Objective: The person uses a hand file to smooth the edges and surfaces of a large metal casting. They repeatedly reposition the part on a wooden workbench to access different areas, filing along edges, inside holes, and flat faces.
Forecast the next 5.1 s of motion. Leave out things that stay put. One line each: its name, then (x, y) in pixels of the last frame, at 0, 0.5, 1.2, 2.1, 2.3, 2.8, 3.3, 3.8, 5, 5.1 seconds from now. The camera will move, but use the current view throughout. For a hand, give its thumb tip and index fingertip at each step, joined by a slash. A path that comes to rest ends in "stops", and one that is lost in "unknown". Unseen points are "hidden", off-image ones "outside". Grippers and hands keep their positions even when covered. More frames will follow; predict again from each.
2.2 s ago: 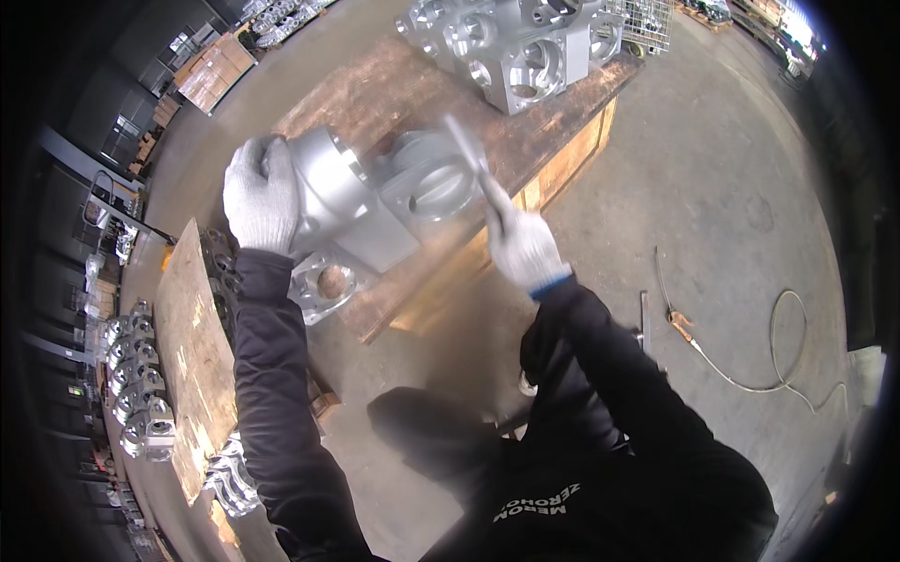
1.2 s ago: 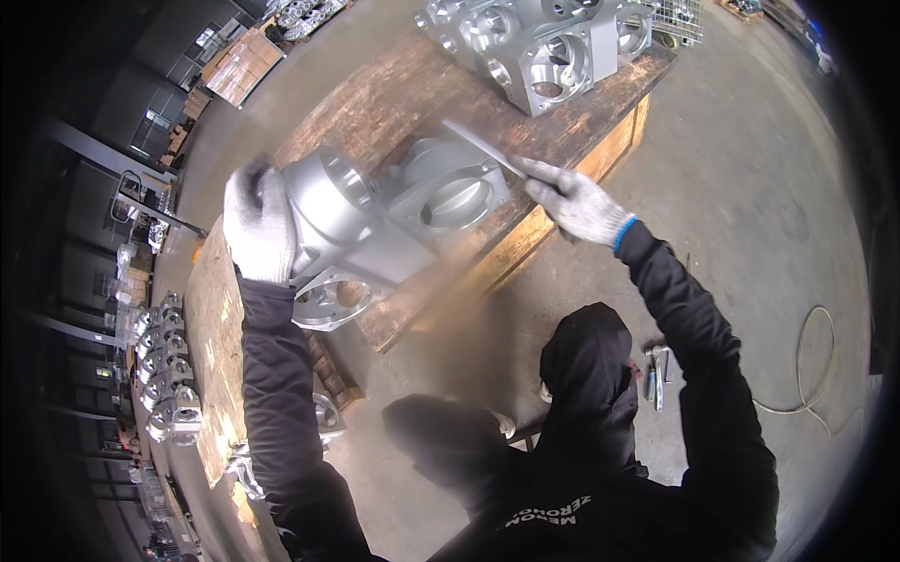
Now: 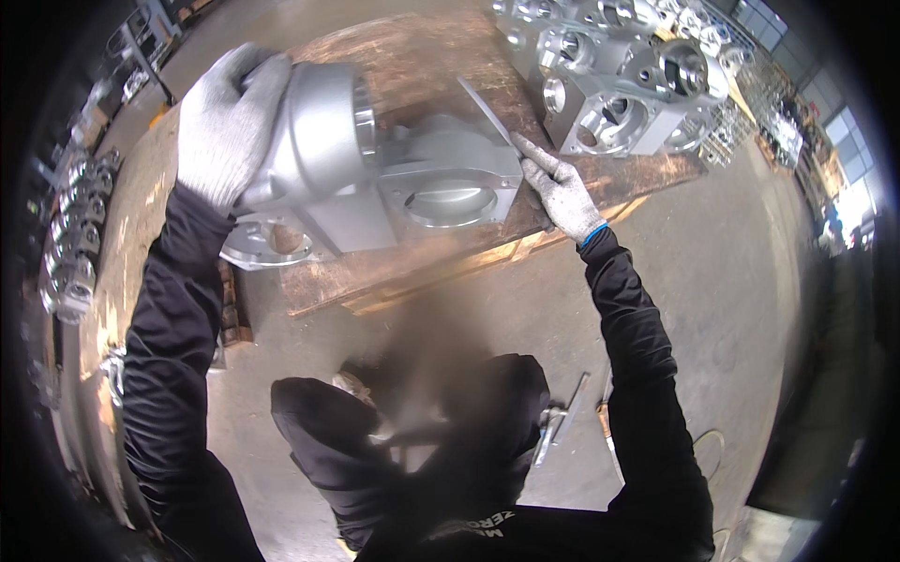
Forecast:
large silver metal casting: (352, 183) (343, 171) (338, 176) (314, 301) (322, 311) (336, 307) (330, 298) (304, 310) (352, 183) (353, 177)
metal hand file: (503, 131) (514, 139) (498, 114) (510, 153) (519, 171) (435, 191) (412, 184) (400, 167) (368, 183) (369, 198)
left hand: (279, 64)/(273, 67) (284, 59)/(278, 57) (280, 64)/(282, 62) (351, 388)/(339, 362) (364, 408)/(354, 389) (381, 401)/(374, 380) (359, 396)/(361, 381) (321, 349)/(305, 320) (269, 60)/(275, 56) (266, 61)/(271, 58)
right hand: (540, 173)/(525, 148) (538, 160)/(524, 149) (519, 158)/(510, 135) (536, 181)/(527, 159) (534, 210)/(530, 180) (460, 221)/(431, 176) (433, 212)/(420, 193) (404, 196)/(391, 172) (350, 204)/(316, 199) (358, 205)/(343, 202)

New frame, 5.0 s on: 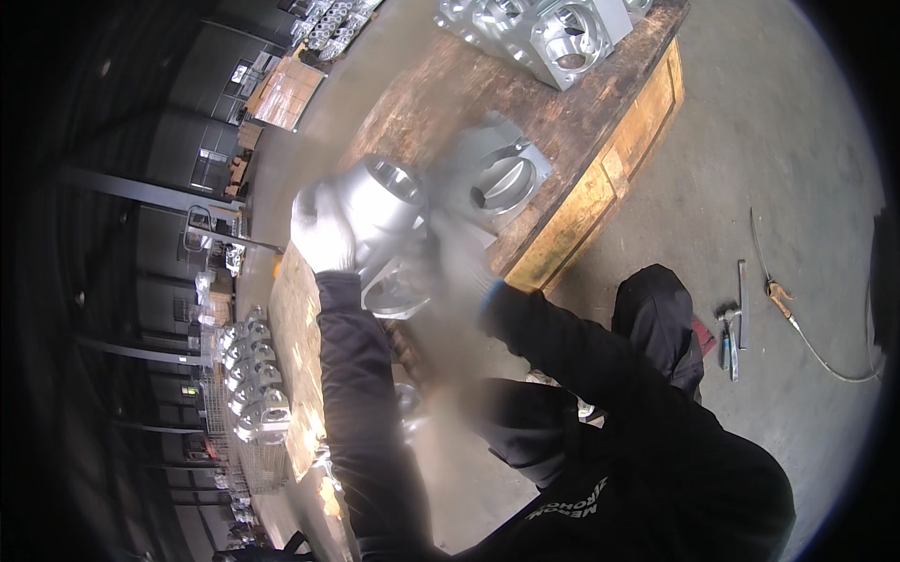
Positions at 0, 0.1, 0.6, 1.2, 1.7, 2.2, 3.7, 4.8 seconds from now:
metal hand file: (430, 211) (433, 219) (444, 204) (434, 172) (358, 156) (383, 170) (431, 207) (451, 156)
left hand: (322, 186)/(324, 181) (321, 188)/(323, 183) (317, 190)/(326, 184) (325, 190)/(331, 183) (327, 188)/(334, 183) (300, 187)/(310, 176) (419, 133)/(396, 145) (309, 170)/(291, 149)
right hand: (424, 230)/(408, 240) (424, 227)/(422, 232) (451, 208)/(441, 216) (431, 166)/(416, 175) (396, 160)/(384, 151) (420, 182)/(392, 162) (429, 216)/(425, 225) (434, 147)/(434, 165)

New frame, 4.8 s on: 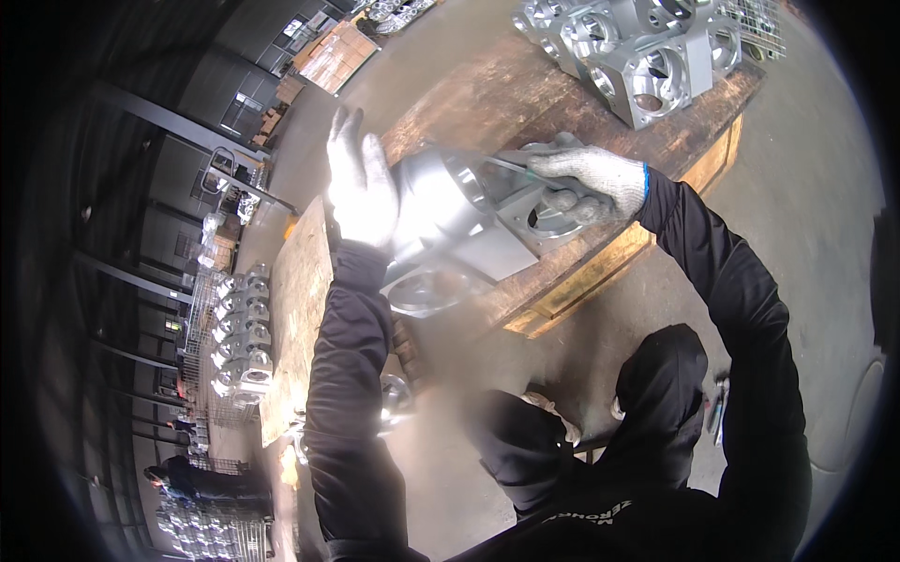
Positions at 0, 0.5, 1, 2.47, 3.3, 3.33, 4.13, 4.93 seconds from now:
large silver metal casting: (471, 229) (468, 227) (465, 237) (455, 222) (455, 291) (457, 295) (471, 309) (468, 309)
metal hand file: (523, 170) (430, 139) (439, 155) (515, 200) (455, 242) (452, 259) (464, 357) (477, 377)
left hand: (370, 144)/(355, 116) (354, 143)/(326, 114) (354, 145)/(306, 125) (539, 119)/(512, 137) (499, 350)/(490, 321) (508, 360)/(494, 329) (550, 395)/(531, 367) (544, 379)/(530, 375)
right hand: (510, 156)/(502, 173) (479, 146)/(462, 142) (495, 182)/(470, 157) (509, 191)/(510, 211) (502, 229)/(480, 213) (497, 239)/(477, 223) (498, 345)/(480, 333) (516, 378)/(488, 369)

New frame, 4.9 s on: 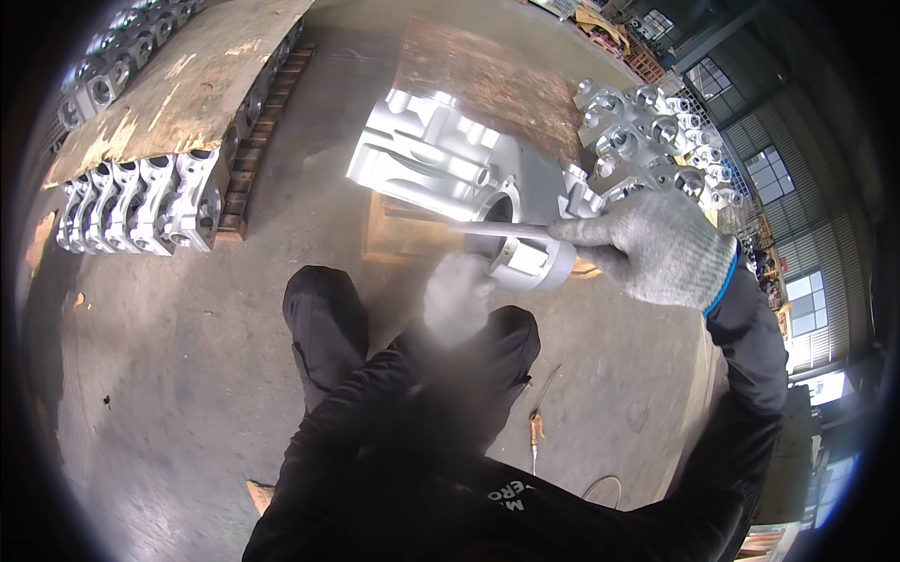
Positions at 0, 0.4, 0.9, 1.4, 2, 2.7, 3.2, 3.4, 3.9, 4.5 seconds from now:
large silver metal casting: (485, 183) (484, 183) (487, 178) (493, 168) (505, 144) (499, 133) stops
metal hand file: (520, 230) (484, 243) (519, 222) (520, 173) (561, 128) (545, 77) (541, 67) (534, 63) (544, 95) (562, 69)
left hand: (491, 280)/(487, 268) (488, 283)/(485, 268) (492, 274)/(483, 241) (505, 233)/(496, 208) (524, 166)/(523, 168) (534, 104)/(529, 99) (528, 80)/(518, 84) (514, 37)/(498, 30) (561, 79)/(545, 64) (461, 47)/(447, 30)
right hand: (575, 250)/(545, 231) (561, 254)/(526, 236) (568, 232)/(534, 211) (584, 207)/(563, 185) (596, 155)/(574, 127) (576, 106)/(559, 83) (570, 88)/(554, 73) (561, 80)/(554, 76) (580, 119)/(561, 99) (595, 99)/(569, 70)

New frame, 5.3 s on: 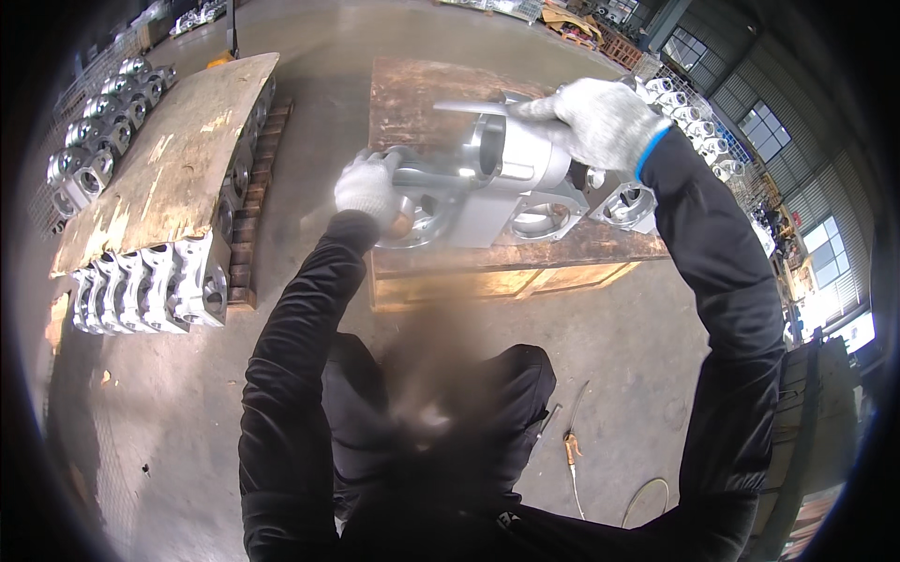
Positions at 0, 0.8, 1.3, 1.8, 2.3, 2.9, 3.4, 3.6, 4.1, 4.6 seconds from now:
metal hand file: (492, 108) (531, 117) (507, 141) (517, 175) (515, 107) (518, 159) (524, 200) (539, 202) (495, 193) (499, 219)
left hand: (392, 194)/(402, 154) (400, 203)/(398, 165) (539, 115)/(523, 97) (449, 115)/(437, 107) (385, 202)/(393, 157) (383, 217)/(401, 173) (383, 222)/(404, 180) (383, 222)/(402, 177) stops
right hand: (562, 125)/(541, 113) (567, 131)/(549, 117) (556, 167)/(536, 149) (551, 230)/(536, 176) (563, 128)/(543, 112) (573, 196)/(551, 175) (577, 245)/(552, 216) (583, 246)/(557, 213) (552, 252)/(527, 219) (522, 261)/(509, 231)

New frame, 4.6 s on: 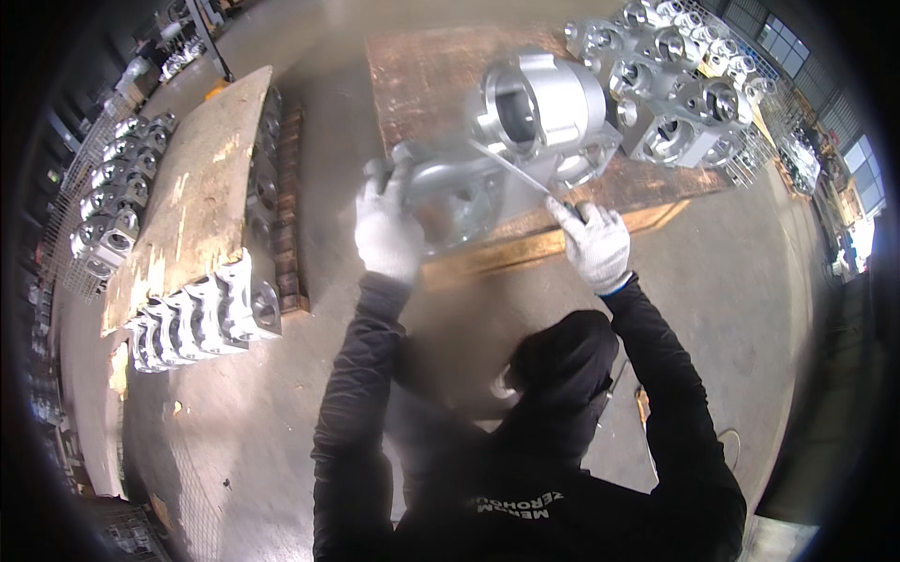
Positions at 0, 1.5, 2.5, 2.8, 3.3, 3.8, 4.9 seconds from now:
large silver metal casting: (509, 157) (493, 159) (488, 164) (484, 160) (484, 157) (487, 158) (474, 169)
metal hand file: (527, 180) (463, 157) (429, 199) (412, 196) (376, 191) (351, 210) (366, 180)
left hand: (411, 208)/(405, 159) (409, 227)/(382, 211) (411, 226)/(385, 206) (412, 223)/(387, 208) (417, 222)/(391, 205) (416, 220)/(399, 203) (422, 230)/(398, 204)
right hand: (562, 221)/(541, 192) (484, 233)/(481, 197) (454, 242)/(446, 207) (445, 245)/(434, 213) (422, 244)/(407, 210) (390, 250)/(380, 222) (395, 165)/(385, 163)

